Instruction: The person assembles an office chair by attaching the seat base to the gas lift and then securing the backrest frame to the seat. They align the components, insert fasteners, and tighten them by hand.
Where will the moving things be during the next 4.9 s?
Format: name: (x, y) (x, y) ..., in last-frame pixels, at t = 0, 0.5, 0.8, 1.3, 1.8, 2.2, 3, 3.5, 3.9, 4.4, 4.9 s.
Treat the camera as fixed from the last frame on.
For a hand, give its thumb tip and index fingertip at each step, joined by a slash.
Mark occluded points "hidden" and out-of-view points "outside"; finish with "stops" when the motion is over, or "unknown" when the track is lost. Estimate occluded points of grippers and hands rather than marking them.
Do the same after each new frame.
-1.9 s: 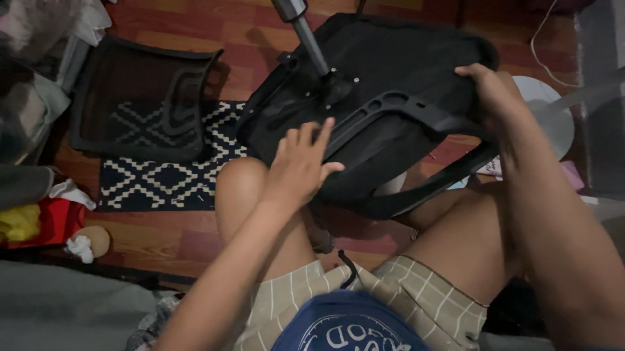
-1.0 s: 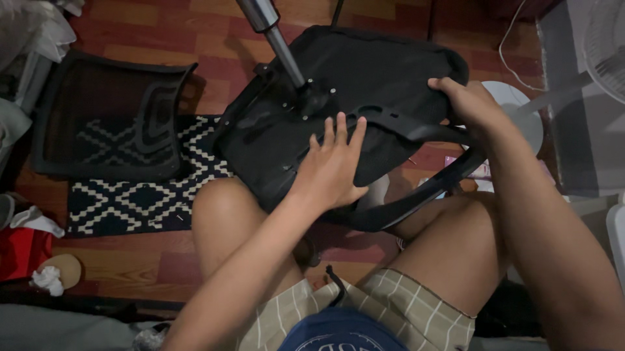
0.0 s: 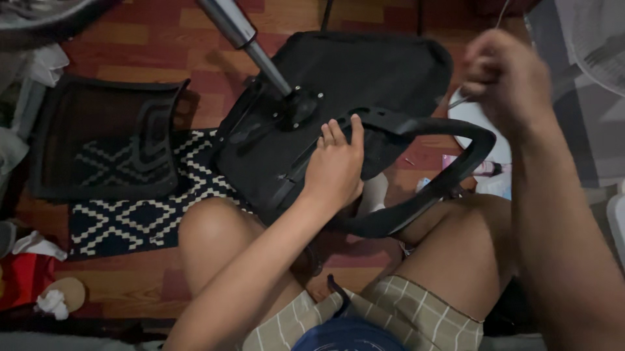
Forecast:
black chair seat with gas lift: (330, 107) (332, 109) (334, 113) (332, 120) (323, 113) stops
black loop armrest: (405, 127) (411, 134) (412, 136) (405, 128) (408, 130) (404, 133) (405, 139) (408, 136) (406, 136) (397, 132) (399, 146)
silver hex key: (459, 101) (409, 112) (415, 113) hidden hidden hidden hidden hidden hidden hidden hidden
small silver screw: hidden hidden hidden (451, 91) (411, 52) (340, 64) (404, 97) hidden hidden hidden hidden
left hand: (347, 173)/(351, 117) (347, 170)/(355, 119) (349, 176)/(354, 119) (347, 176)/(349, 119) (350, 173)/(355, 119) (350, 178)/(357, 120) (347, 178)/(357, 122) (346, 174)/(354, 122) (349, 165)/(361, 144) (352, 157)/(361, 146) (357, 166)/(368, 144)
right hand: (490, 50)/(477, 68) (406, 77)/(403, 73) (409, 76)/(410, 76) (460, 96)/(445, 91) (410, 66)/(397, 58) (350, 70)/(336, 68) (400, 127)/(403, 109) (407, 156)/(428, 135) (406, 156)/(425, 133) (398, 149)/(419, 131) (395, 164)/(417, 150)

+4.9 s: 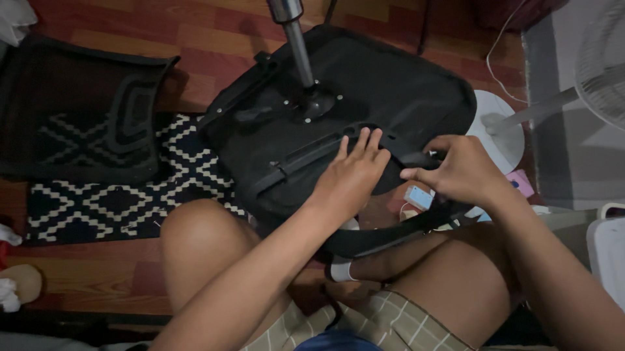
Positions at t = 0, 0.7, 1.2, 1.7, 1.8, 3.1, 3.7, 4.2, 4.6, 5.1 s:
black loop armrest: (410, 159) (409, 168) (405, 168) (407, 171) (408, 171) (403, 169) (405, 168) (401, 171) (404, 174) (408, 171)
silver hex key: hidden hidden hidden (412, 119) (412, 122) (402, 124) (406, 127) (400, 121) (393, 127) (383, 134)
small silver screw: hidden (396, 122) hidden hidden hidden (381, 134) (388, 134) (394, 134) (399, 134) (392, 147)
left hand: (364, 174)/(379, 153) (358, 194)/(379, 161) (357, 196)/(377, 162) (355, 196)/(378, 164) (355, 197)/(378, 164) (350, 192)/(372, 167) (353, 194)/(374, 166) (354, 203)/(375, 169) (355, 199)/(379, 169) (352, 190)/(377, 163)
right hand: (405, 177)/(427, 164) (409, 138)/(394, 133) (407, 138)/(393, 124) (409, 139)/(401, 122) (408, 139)/(402, 127) (393, 126)/(393, 123) (388, 129)/(388, 125) (387, 131)/(386, 119) (406, 136)/(397, 129) (399, 142)/(402, 133)

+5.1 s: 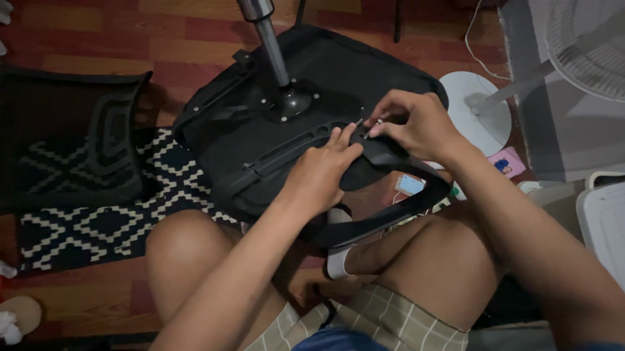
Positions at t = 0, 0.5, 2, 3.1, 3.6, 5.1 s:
black chair seat with gas lift: (309, 115) (308, 114) (310, 113) (310, 114) (301, 106) (294, 101)
black loop armrest: (386, 157) (383, 157) (384, 162) (376, 166) (356, 156) (350, 148)
silver hex key: (358, 123) hidden hidden (355, 123) (335, 108) (325, 102)
left hand: (333, 182)/(355, 152) (334, 184)/(355, 153) (337, 188)/(357, 159) (327, 184)/(352, 156) (308, 174)/(328, 142) (299, 172)/(321, 142)
right hand: (374, 129)/(377, 119) (368, 133)/(356, 125) (363, 138)/(371, 127) (364, 143)/(363, 131) (339, 131)/(343, 119) (337, 112)/(335, 105)

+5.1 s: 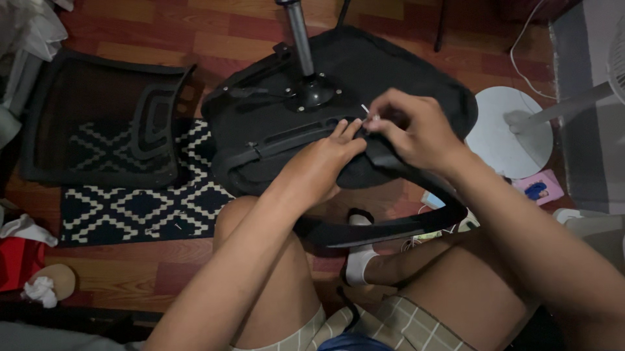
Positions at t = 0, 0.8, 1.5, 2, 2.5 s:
black chair seat with gas lift: (334, 107) (346, 111) (367, 118) (362, 115) (344, 122)
black loop armrest: (387, 159) (389, 163) (390, 154) (387, 165) (398, 186)
silver hex key: (366, 110) (453, 110) hidden hidden hidden
left hand: (332, 178)/(358, 150) (336, 184)/(364, 146) (349, 182)/(365, 146) (339, 187)/(364, 156) (341, 191)/(375, 162)
right hand: (377, 121)/(376, 114) (481, 106)/(482, 111) (442, 178)/(446, 183) (450, 179)/(450, 179) (444, 146)/(442, 168)

